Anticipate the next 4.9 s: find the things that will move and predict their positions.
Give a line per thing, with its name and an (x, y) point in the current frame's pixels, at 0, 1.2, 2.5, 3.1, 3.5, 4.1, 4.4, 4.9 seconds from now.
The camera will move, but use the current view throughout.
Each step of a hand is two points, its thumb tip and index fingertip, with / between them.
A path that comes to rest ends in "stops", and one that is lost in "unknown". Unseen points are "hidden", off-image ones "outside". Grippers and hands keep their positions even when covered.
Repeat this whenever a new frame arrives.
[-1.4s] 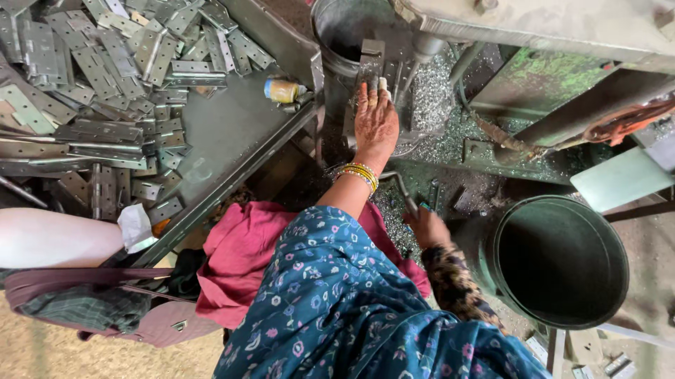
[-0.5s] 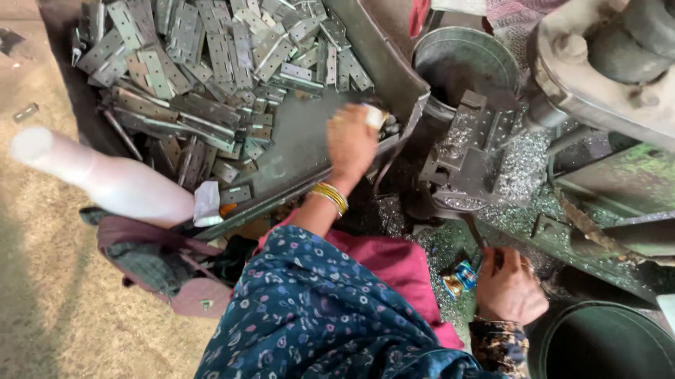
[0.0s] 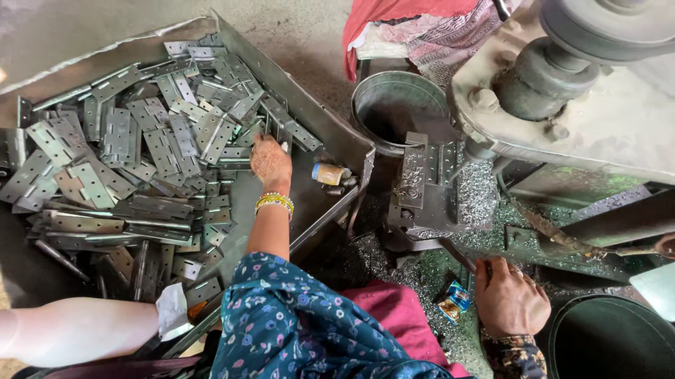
metal machine lever handle: (460, 256) (453, 251) (452, 250) (458, 259) (450, 253) (443, 279) (449, 268) (443, 285)
steel hinge: (241, 154) (266, 213) (262, 220) (442, 209) (437, 160) (440, 157) (438, 159) (441, 154)
steel hinge: (236, 164) (261, 196) (256, 199) (263, 196) stops
left hand: (276, 148)/(269, 142) (269, 228)/(262, 214) (249, 224)/(243, 214) (440, 236)/(443, 216) (441, 209)/(424, 187) (433, 198)/(425, 177) (431, 190)/(425, 175) (431, 178)/(427, 161)
right hand: (480, 261)/(492, 267) (467, 257)/(477, 265) (465, 257)/(476, 265) (464, 271)/(475, 261) (471, 279)/(475, 260) (450, 296)/(464, 293) (453, 296)/(465, 295) (445, 299)/(460, 298)

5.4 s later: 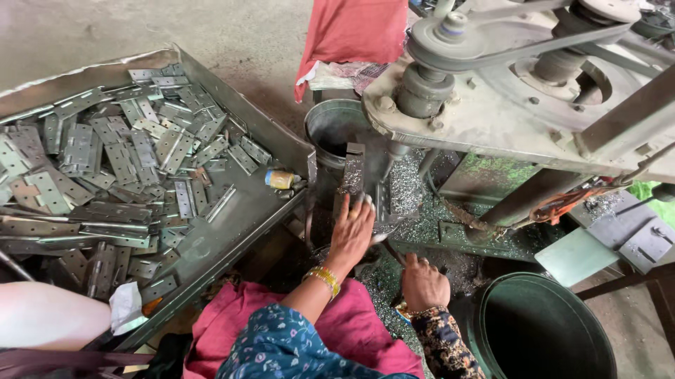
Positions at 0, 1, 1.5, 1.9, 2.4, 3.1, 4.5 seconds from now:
metal machine lever handle: (395, 254) (397, 261) (395, 279) (396, 266) (399, 280) (396, 285) (400, 268)
steel hinge: (378, 200) (377, 192) (376, 191) (377, 194) (378, 185) (377, 173) hidden
steel hinge: (220, 203) (220, 203) (220, 203) (220, 203) (220, 203) (220, 203) (280, 193)
left hand: (381, 230)/(371, 204) (381, 210)/(373, 205) (381, 211)/(370, 198) (376, 211)/(370, 206) (374, 202)/(369, 191) (375, 193)/(368, 186) (274, 198)/(272, 188)
right hand: (408, 270)/(414, 263) (409, 276)/(414, 269) (398, 293)/(407, 285) (396, 283)/(408, 276) (394, 289)/(408, 290) (393, 291)/(406, 295) (397, 281)/(412, 273)

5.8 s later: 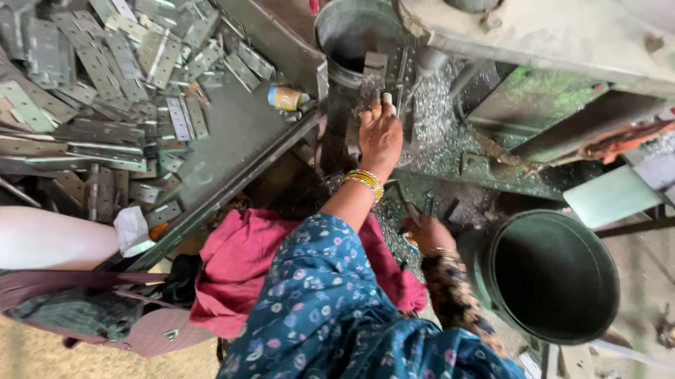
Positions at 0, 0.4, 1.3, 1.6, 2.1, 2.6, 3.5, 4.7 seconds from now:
metal machine lever handle: (408, 206) (410, 209) (418, 198) (412, 195) (410, 203) (414, 200) (412, 210) (426, 208)
steel hinge: (399, 80) (400, 92) (410, 87) (399, 130) (400, 117) (400, 107) (400, 84) hidden
left hand: (391, 120)/(387, 108) (393, 114)/(390, 94) (420, 117)/(415, 113) (396, 146)/(384, 139) (398, 135)/(388, 117) (390, 125)/(386, 114) (398, 106)/(392, 98) (247, 68)/(238, 65)
right hand: (404, 224)/(413, 223) (406, 226)/(416, 218) (408, 208)/(427, 208) (408, 208)/(428, 210) (410, 217)/(426, 225) (407, 220)/(413, 217) (409, 219)/(418, 221) (421, 215)/(435, 217)

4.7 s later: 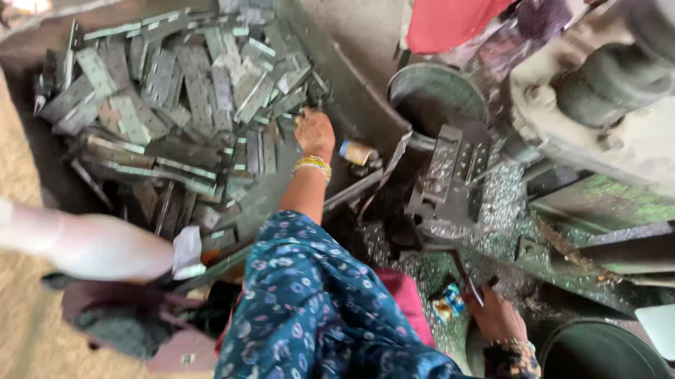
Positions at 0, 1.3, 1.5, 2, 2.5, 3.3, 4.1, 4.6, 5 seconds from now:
metal machine lever handle: (470, 286) (496, 325) (496, 325) (474, 291) (458, 266) (446, 275) (449, 276) (459, 273) (460, 274)
steel hinge: (307, 114) (435, 248) (439, 260) (454, 230) (461, 191) (469, 157) (466, 159) (456, 220) (469, 197)
left hand: (321, 114)/(314, 110) (435, 245)/(434, 226) (447, 241)/(447, 237) (444, 206)/(448, 201) (457, 218)/(444, 206) (451, 195)/(449, 181) (452, 161)/(454, 149) (444, 221)/(448, 202) (464, 207)/(460, 203)
right hand: (464, 293)/(479, 297) (423, 279)/(443, 247) (450, 270)/(453, 244) (471, 243)/(468, 224) (451, 281)/(474, 282) (450, 285)/(457, 287) (442, 289)/(451, 299) (450, 279)/(466, 294) (450, 279)/(466, 289)

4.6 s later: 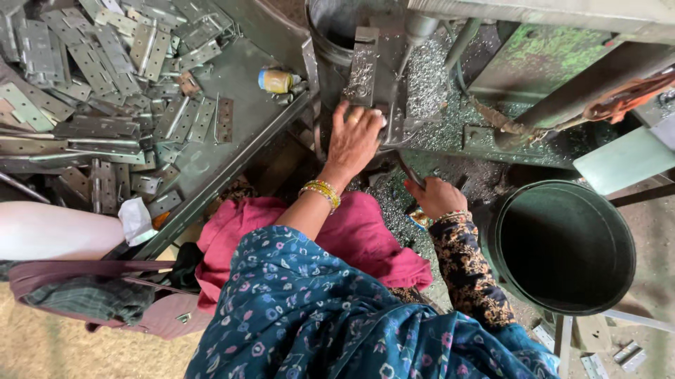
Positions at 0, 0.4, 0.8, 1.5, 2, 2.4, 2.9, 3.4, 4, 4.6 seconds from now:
metal machine lever handle: (410, 174) (413, 175) (411, 174) (408, 187) (413, 173) (417, 174) (420, 179) (425, 161) (415, 172) (419, 174)
steel hinge: (391, 122) (401, 96) (400, 96) (398, 97) (396, 69) (397, 58) hidden hidden hidden hidden
steel hinge: (225, 120) (225, 120) (225, 120) (225, 120) (225, 120) (225, 120) (225, 120) (213, 120) (397, 99) (397, 58)
left hand: (383, 127)/(382, 107) (400, 109)/(397, 107) (384, 111)/(384, 100) (390, 110)/(385, 103) (388, 93)/(385, 89) (390, 85)/(383, 77) (303, 103)/(292, 88) (229, 114)/(225, 104) (398, 134)/(410, 115) (399, 105)/(390, 98)
right hand: (404, 182)/(425, 193) (406, 182)/(426, 188) (406, 184)/(425, 191) (409, 198)/(418, 203) (412, 195)/(423, 201) (413, 196)/(430, 204) (419, 192)/(436, 194) (425, 174)/(445, 184) (411, 185)/(431, 187) (414, 186)/(434, 189)

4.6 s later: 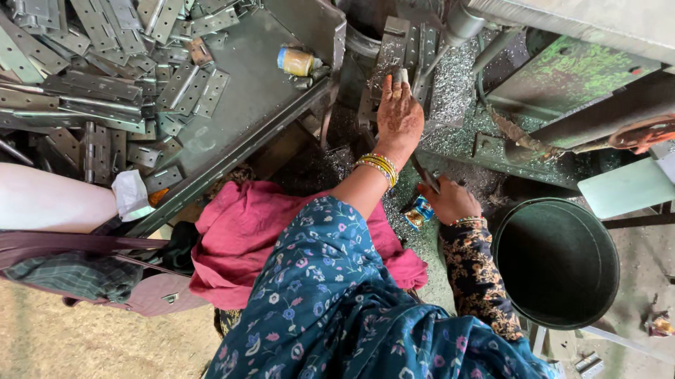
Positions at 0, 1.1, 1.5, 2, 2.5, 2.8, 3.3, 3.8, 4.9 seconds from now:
metal machine lever handle: (425, 176) (414, 187) (418, 186) (422, 176) (418, 173) (421, 177) (425, 171) (416, 184) (423, 187)
steel hinge: (422, 55) (425, 44) (420, 53) (423, 55) (416, 100) (441, 70) (421, 86) (419, 76) hidden
left hand: (415, 104)/(406, 95) (412, 99)/(406, 79) (413, 88)/(409, 66) (413, 79)/(410, 57) (406, 124)/(404, 104) (438, 90)/(438, 81) (416, 105)/(406, 96) (410, 100)/(405, 84) (385, 89)/(379, 72)
right hand: (418, 188)/(436, 193) (410, 199)/(423, 204) (414, 195)/(429, 204) (414, 198)/(425, 207) (416, 188)/(433, 193) (415, 188)/(430, 196) (420, 185)/(430, 193) (417, 199)/(428, 202) (421, 202)/(433, 206)

